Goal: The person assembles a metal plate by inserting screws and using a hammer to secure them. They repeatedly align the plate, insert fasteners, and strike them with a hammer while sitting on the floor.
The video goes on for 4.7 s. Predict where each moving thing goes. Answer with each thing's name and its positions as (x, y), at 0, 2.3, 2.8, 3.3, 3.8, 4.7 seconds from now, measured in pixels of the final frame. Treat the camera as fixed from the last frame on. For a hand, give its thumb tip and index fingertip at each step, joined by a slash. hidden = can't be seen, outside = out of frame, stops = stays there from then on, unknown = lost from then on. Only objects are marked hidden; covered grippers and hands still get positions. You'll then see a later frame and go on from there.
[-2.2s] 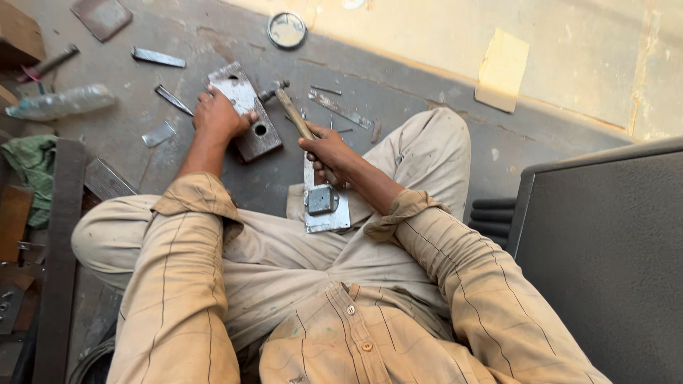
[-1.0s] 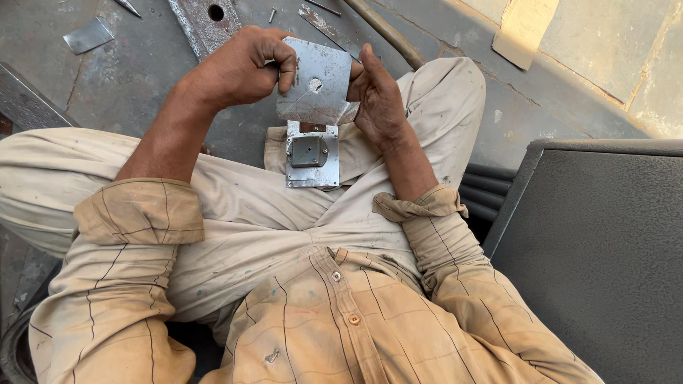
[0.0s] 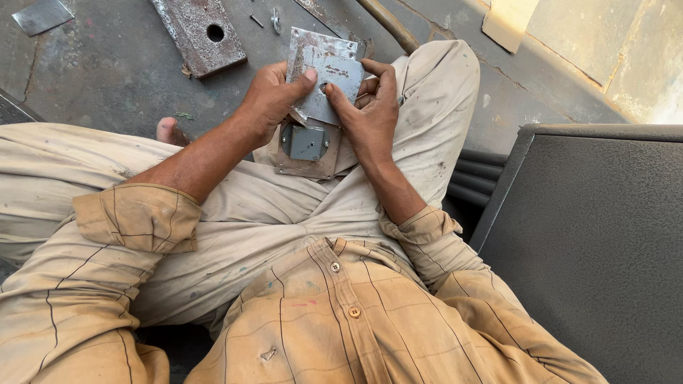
square metal sheet with a hole: (329, 87) outside outside outside outside outside
long metal plate with lock box: (314, 117) (199, 13) (240, 26) (245, 39) (247, 48) outside
small metal spindle fastener: (275, 20) (277, 13) outside outside outside outside
left hand: (310, 69)/(318, 75) outside outside outside (240, 3)/(237, 7) (262, 2)/outside
right hand: (327, 87)/(362, 63) (279, 12)/(272, 0) outside (241, 1)/outside (248, 1)/outside outside

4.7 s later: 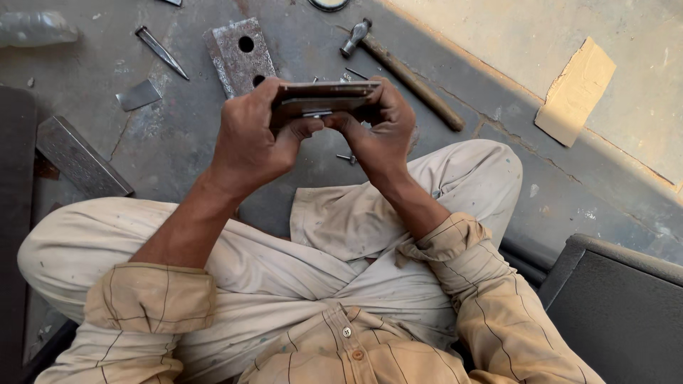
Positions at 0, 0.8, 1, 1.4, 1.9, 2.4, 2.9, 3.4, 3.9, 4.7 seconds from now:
square metal sheet with a hole: (320, 103) (353, 165) (355, 166) (361, 167) (361, 169) (360, 166) (358, 172) (359, 185) (360, 198) (354, 200)
long metal plate with lock box: (323, 90) (339, 204) (341, 200) (346, 204) (351, 208) (343, 213) (344, 215) (345, 224) (345, 229) (343, 230)
small metal spindle fastener: (316, 114) (351, 153) (358, 160) (369, 173) hidden hidden hidden hidden (366, 197) (360, 197)
left hand: (316, 118)/(301, 97) (353, 162)/(354, 151) (356, 166)/(351, 158) (364, 173)/(345, 165) (361, 170)/(358, 159) (360, 173)/(345, 161) (358, 182)/(353, 169) (359, 186)/(355, 179) (361, 195)/(358, 180) (355, 196)/(350, 182)
right hand: (326, 108)/(351, 107) (334, 209)/(336, 194) (332, 209)/(334, 198) (344, 211)/(340, 203) (361, 192)/(350, 189) (337, 210)/(344, 213) (341, 213)/(336, 209) (343, 226)/(342, 220) (370, 197)/(399, 188) (360, 225)/(385, 187)

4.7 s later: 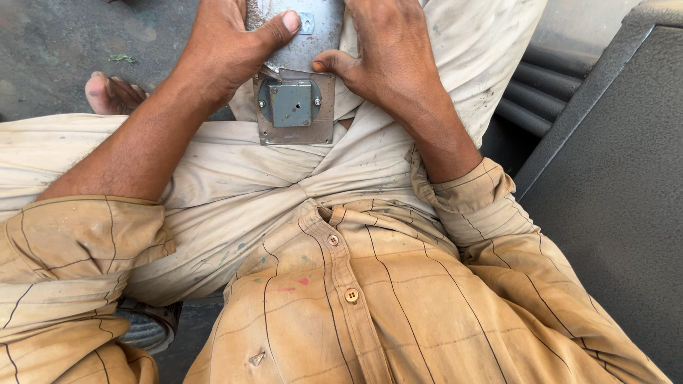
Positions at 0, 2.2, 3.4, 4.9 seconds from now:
square metal sheet with a hole: (299, 29) (298, 41) outside outside
long metal plate with lock box: (297, 81) (299, 78) (341, 34) (285, 52)
left hand: (297, 22)/(285, 1) (297, 20)/(300, 22) outside outside

